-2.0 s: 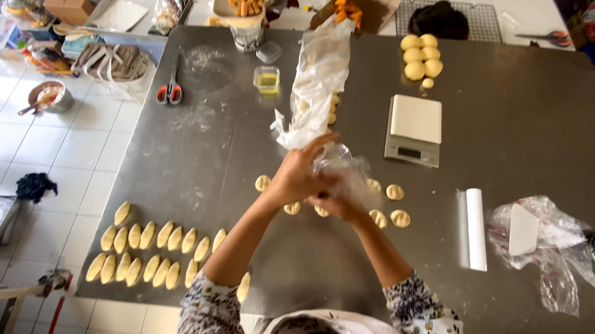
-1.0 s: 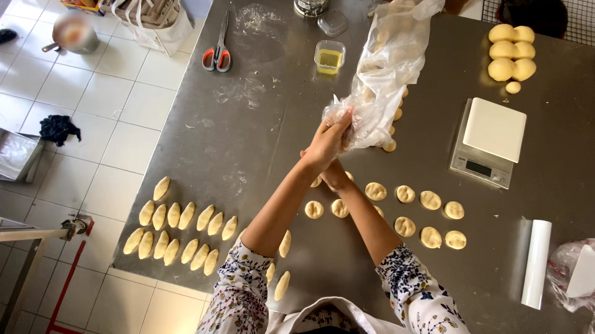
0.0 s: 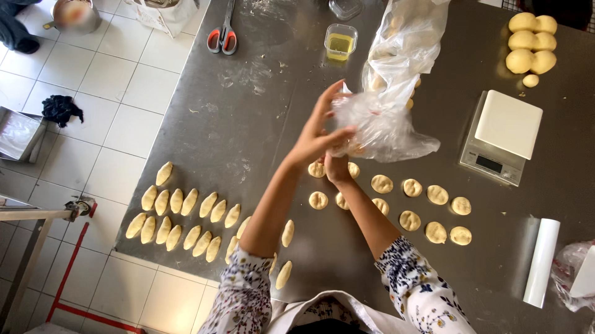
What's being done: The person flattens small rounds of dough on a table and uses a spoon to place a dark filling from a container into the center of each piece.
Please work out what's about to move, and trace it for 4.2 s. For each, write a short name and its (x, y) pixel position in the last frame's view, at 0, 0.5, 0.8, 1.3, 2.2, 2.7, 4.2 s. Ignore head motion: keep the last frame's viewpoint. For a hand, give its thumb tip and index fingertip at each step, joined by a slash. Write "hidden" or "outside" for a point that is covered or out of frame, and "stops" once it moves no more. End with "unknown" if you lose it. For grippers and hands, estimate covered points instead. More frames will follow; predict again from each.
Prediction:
clear plastic piping bag of brown filling: (372, 128) (442, 181) (463, 166) (492, 216) (365, 275) (366, 279) (365, 274)
left hand: (349, 129)/(343, 93) (333, 163)/(339, 159) (331, 172)/(335, 166) (323, 174)/(320, 167) (357, 247)/(361, 239) (367, 231)/(371, 224) (343, 178)/(348, 168)
right hand: (329, 139)/(324, 144) (367, 142)/(344, 154) (398, 151)/(367, 170) (413, 185)/(393, 193) (374, 236)/(368, 239) (368, 239)/(363, 231) (373, 236)/(364, 244)

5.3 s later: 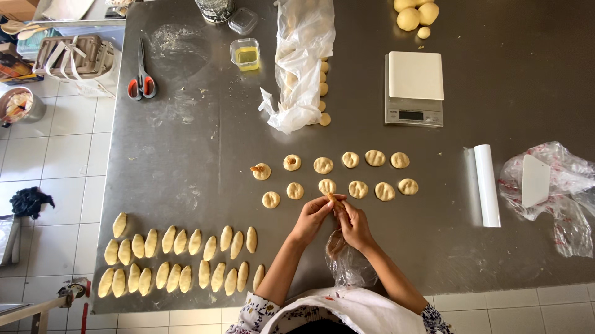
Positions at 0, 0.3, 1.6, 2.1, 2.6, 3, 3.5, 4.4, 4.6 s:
clear plastic piping bag of brown filling: (341, 248) (340, 248) (340, 242) (339, 243) (339, 244) (340, 246) (355, 245) (369, 229) (370, 220)
left hand: (331, 201)/(343, 197) (332, 198)/(339, 194) (309, 186)/(318, 179) (310, 186)/(324, 183) (329, 202)/(342, 203) (327, 184)/(327, 179) (355, 162)/(345, 144) (369, 231)/(358, 213) (373, 228)/(364, 215)
right hand: (337, 206)/(332, 203) (338, 203)/(334, 201) (340, 205)/(339, 206) (334, 211)/(338, 212) (340, 210)/(337, 206) (337, 213)/(342, 212) (355, 211)/(360, 212) (384, 204)/(382, 200) (383, 214)/(379, 206)

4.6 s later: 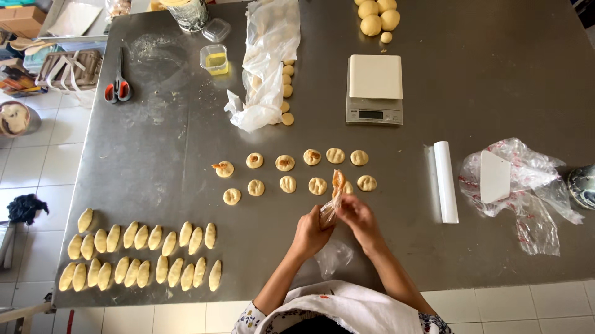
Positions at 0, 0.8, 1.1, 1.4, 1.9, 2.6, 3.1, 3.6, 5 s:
clear plastic piping bag of brown filling: (330, 218) (342, 221) (352, 223) (357, 229) (345, 246) (343, 244) (350, 238) (348, 235) (355, 240)
left hand: (334, 226)/(326, 213) (344, 231)/(335, 230) (353, 235)/(344, 235) (364, 245)/(349, 233) (333, 197)/(337, 188) (341, 187)/(340, 180) (343, 163)/(342, 144) (338, 186)/(344, 185) (360, 196)/(369, 196)
right hand: (340, 210)/(339, 203) (349, 202)/(335, 198) (361, 196)/(354, 200) (358, 200)/(354, 195) (347, 203)/(344, 205) (351, 205)/(349, 214) (357, 205)/(358, 200) (364, 204)/(360, 205) (370, 202)/(361, 213)

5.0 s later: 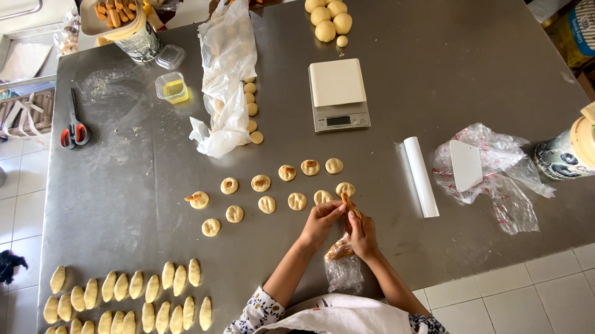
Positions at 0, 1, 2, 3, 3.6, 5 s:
clear plastic piping bag of brown filling: (342, 252) (346, 251) (342, 253) (343, 260) (336, 257) (349, 235)
left hand: (342, 207)/(351, 206) (345, 179)/(338, 152) (337, 208)/(336, 204) (340, 212)/(344, 209) (312, 205)/(310, 197) (350, 234)/(342, 213)
right hand: (352, 212)/(345, 224) (351, 211)/(349, 221) (339, 217)/(346, 205) (345, 214)/(342, 208) (343, 220)/(339, 218) (351, 223)/(354, 211)

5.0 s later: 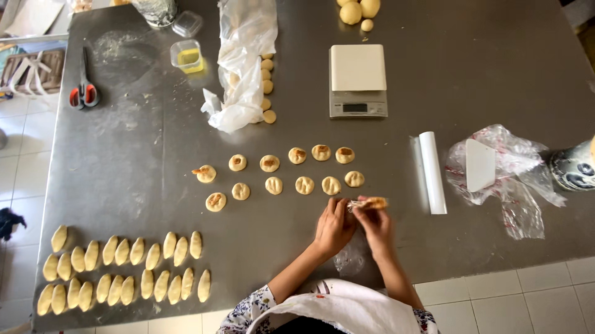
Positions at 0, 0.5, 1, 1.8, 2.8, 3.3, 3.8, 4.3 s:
clear plastic piping bag of brown filling: (354, 223) (360, 226) (362, 212) (347, 240) (343, 246) (343, 247) (344, 244) (357, 234)
left hand: (355, 222)/(349, 200) (352, 220)/(349, 213) (362, 228)/(352, 206) (322, 198)/(325, 191) (334, 208)/(326, 200) (241, 192)/(237, 186) (257, 203)/(234, 183) (363, 235)/(356, 217)
right hand: (357, 211)/(361, 199) (364, 199)/(361, 199) (367, 189)/(362, 185) (349, 201)/(345, 197) (341, 205)/(337, 202) (343, 205)/(339, 203) (349, 210)/(356, 201) (359, 208)/(363, 206)

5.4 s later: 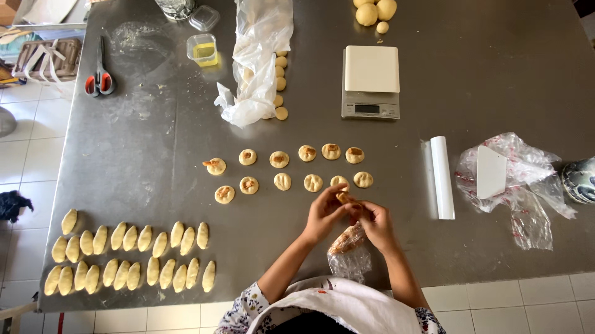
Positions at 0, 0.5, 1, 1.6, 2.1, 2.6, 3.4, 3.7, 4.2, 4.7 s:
clear plastic piping bag of brown filling: (348, 243) (351, 244) (351, 243) (355, 239) (358, 235) (360, 231) (379, 225) (369, 222) (345, 242) (345, 242)
left hand: (347, 207)/(347, 188) (300, 192)/(295, 181) (282, 194)/(282, 168) (351, 234)/(329, 193) (353, 236)/(355, 210) (364, 241)/(348, 231) (376, 243)/(355, 242) (370, 246)/(350, 229) (341, 196)/(346, 186) (346, 204)/(344, 181)
right hand: (352, 208)/(347, 206) (354, 207)/(350, 208) (358, 206)/(354, 207) (367, 202)/(370, 194) (356, 224)/(359, 218) (363, 219)/(360, 216) (397, 198)/(397, 196) (386, 192)/(380, 199) (356, 201)/(349, 212) (350, 205)/(345, 205)

